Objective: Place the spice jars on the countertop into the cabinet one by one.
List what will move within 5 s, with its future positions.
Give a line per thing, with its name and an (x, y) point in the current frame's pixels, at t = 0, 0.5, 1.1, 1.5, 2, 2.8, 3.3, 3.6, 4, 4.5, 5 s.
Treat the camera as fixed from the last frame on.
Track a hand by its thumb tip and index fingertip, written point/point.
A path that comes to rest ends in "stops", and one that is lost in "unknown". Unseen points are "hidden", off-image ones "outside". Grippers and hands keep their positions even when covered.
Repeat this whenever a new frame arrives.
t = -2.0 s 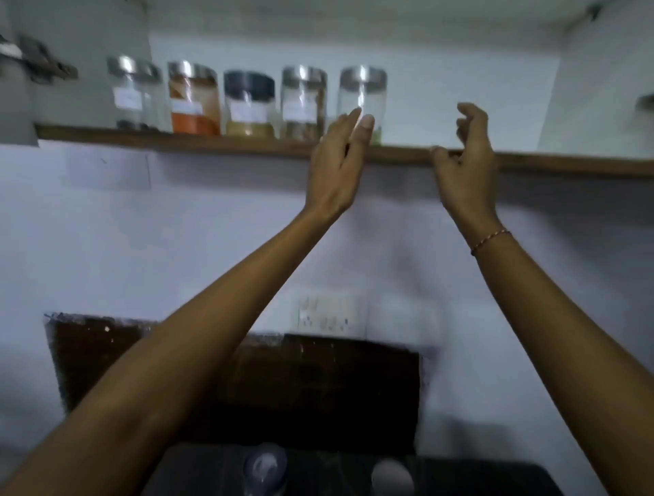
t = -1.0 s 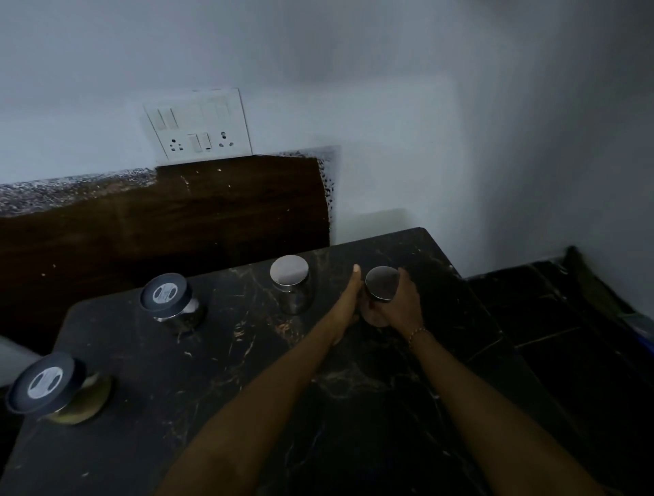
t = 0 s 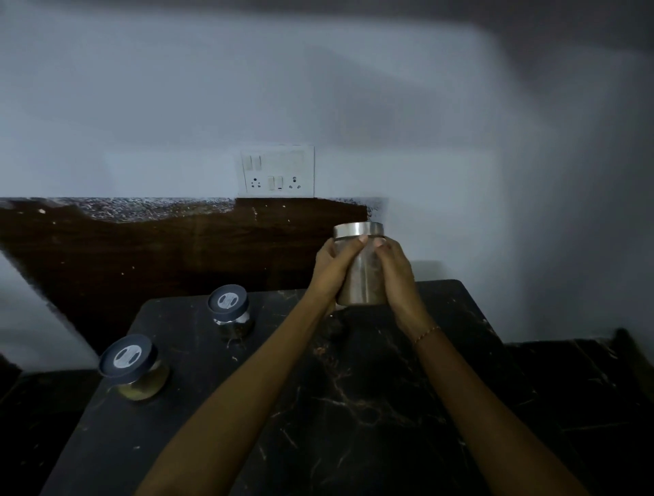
steel-lid jar of brown cinnamon: (360, 264) (337, 215) (308, 190) (318, 140) outside outside outside stops
steel-lid jar of black pepper: (335, 309) (335, 309) (335, 309) (335, 309) (335, 309) (335, 309) (335, 309) (335, 309) (335, 310) (346, 297) (365, 240)
left hand: (365, 241)/(359, 236) (318, 189)/(346, 195) (286, 166)/(316, 166) (319, 136)/(304, 116) outside outside (327, 42)/(313, 6) (317, 240)/(308, 223) (324, 302)/(310, 295) (322, 280)/(334, 284) (338, 217)/(363, 220)
right hand: (373, 240)/(371, 234) (369, 190)/(339, 194) (335, 176)/(319, 169) (336, 140)/(329, 105) outside outside (362, 22)/outside (356, 241)/(359, 220) (329, 319)/(346, 293) (341, 287)/(352, 275) (391, 217)/(368, 219)

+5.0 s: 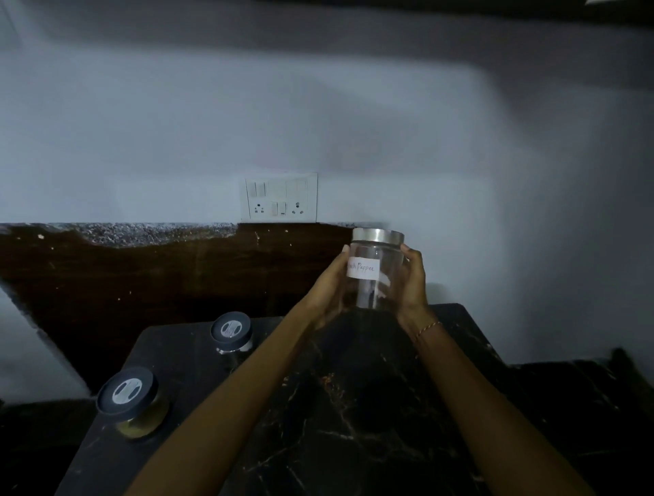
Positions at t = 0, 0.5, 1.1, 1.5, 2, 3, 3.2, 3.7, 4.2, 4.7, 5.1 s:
steel-lid jar of black pepper: (374, 270) (383, 214) (402, 151) outside outside outside stops
grey-lid jar of garam masala: (134, 403) (134, 403) (134, 403) (134, 403) (134, 403) (134, 403) (134, 403) (134, 403) (136, 402) (137, 400) (194, 351)
left hand: (349, 248)/(372, 251) (363, 194)/(369, 186) (375, 137)/(379, 114) outside outside outside outside (319, 246)/(306, 208) (142, 382)/(116, 349) (111, 392)/(119, 384) (176, 318)/(195, 318)
right hand: (400, 247)/(377, 249) (401, 205)/(400, 184) (431, 143)/(420, 116) outside outside outside outside (331, 219)/(338, 189) (155, 409)/(177, 362) (140, 414)/(163, 375) (171, 381)/(198, 320)

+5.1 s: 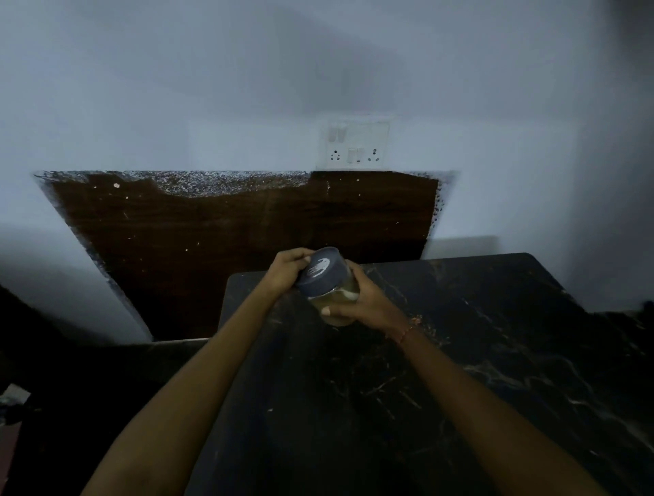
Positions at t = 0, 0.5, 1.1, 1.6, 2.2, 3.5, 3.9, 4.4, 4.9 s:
grey-lid jar of garam masala: (330, 287) (450, 203) (472, 172) (463, 157) outside outside outside stops
left hand: (305, 258)/(318, 258) (446, 203)/(418, 191) (444, 163)/(459, 158) (441, 150)/(442, 135) outside outside (534, 115)/(531, 83) (331, 265)/(317, 244) (319, 274)/(318, 268)
right hand: (322, 312)/(333, 258) (410, 232)/(462, 186) (474, 191)/(467, 168) (483, 171)/(493, 138) (649, 28)/outside outside (567, 57)/(594, 18) (366, 271)/(374, 247) (334, 291)/(344, 268)

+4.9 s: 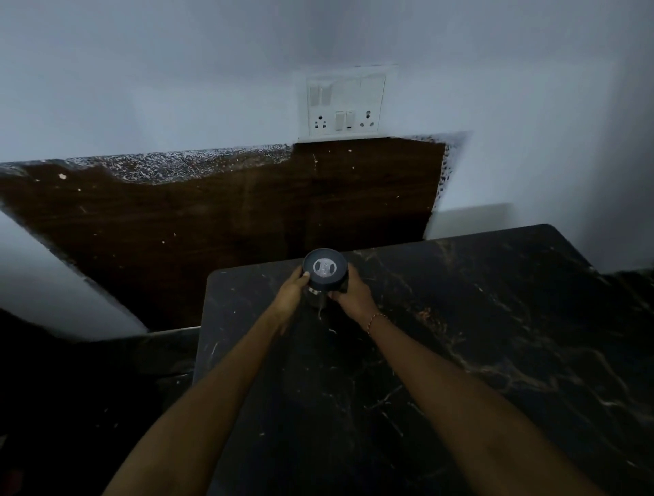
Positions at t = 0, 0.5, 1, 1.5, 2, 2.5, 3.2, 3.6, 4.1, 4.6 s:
grey-lid jar of black pepper: (324, 277) (358, 230) (446, 206) (562, 151) (636, 109) outside hidden hidden outside outside
left hand: (309, 274)/(308, 264) (374, 245)/(331, 196) (421, 155)/(442, 159) (541, 132)/(516, 124) (609, 80)/(559, 95) (653, 55)/(615, 32) unknown
right hand: (327, 292)/(338, 263) (382, 245)/(374, 229) (437, 212)/(439, 182) (594, 161)/(583, 122) outside outside unknown

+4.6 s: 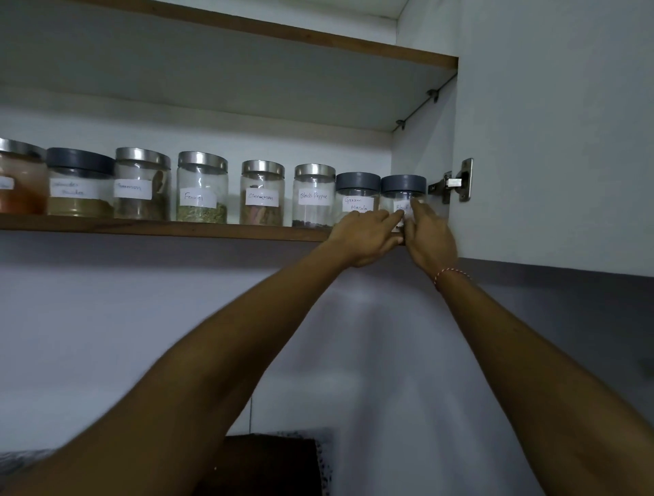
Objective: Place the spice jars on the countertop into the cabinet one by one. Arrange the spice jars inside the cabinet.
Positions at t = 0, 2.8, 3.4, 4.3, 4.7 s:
steel-lid jar of orange chilli powder: (20, 178) (35, 186) stops
left hand: (400, 234)/(398, 208) outside (41, 201)/(45, 152) (74, 209)/(91, 196) (79, 216)/(82, 194)
right hand: (410, 214)/(413, 199) (9, 197)/(19, 188) (85, 163)/(83, 139) (135, 214)/(126, 187) (136, 211)/(121, 188)

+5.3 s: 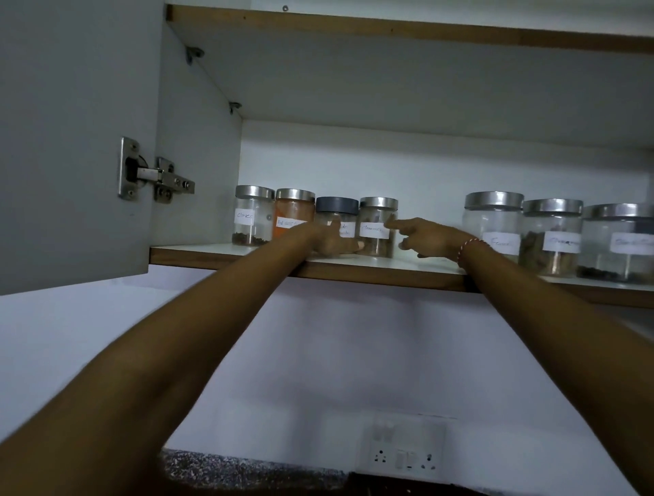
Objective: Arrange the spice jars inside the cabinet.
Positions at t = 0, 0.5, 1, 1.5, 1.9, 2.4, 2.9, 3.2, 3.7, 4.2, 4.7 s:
steel-lid jar of green fennel: (493, 228) (491, 231) (477, 231) (441, 231) (431, 232) (423, 227) stops
steel-lid jar of brown cinnamon: (551, 237) (547, 244) (526, 236) (479, 232) (474, 233) (458, 234) stops
steel-lid jar of black pepper: (618, 243) (618, 243) (618, 243) (618, 243) (618, 243) (618, 243) (618, 243) (618, 243) (618, 243) (603, 242) (537, 239)
grey-lid jar of garam masala: outside outside outside outside outside outside outside outside outside (643, 249) (572, 245)
left hand: (365, 242)/(350, 223) (486, 237)/(431, 207) (505, 242)/(462, 223) (450, 241)/(433, 194) (457, 265)/(443, 227) (462, 264)/(428, 240) (463, 265)/(427, 240) (479, 258)/(438, 247) (630, 267)/(590, 210) (610, 269)/(631, 209) (586, 275)/(541, 252)
right hand: (403, 243)/(385, 223) (552, 197)/(536, 187) (547, 256)/(548, 252) (502, 249)/(508, 205) (498, 249)/(481, 204) (478, 255)/(455, 223) (481, 256)/(457, 224) (513, 262)/(488, 240) outside outside (604, 260)/(586, 214)

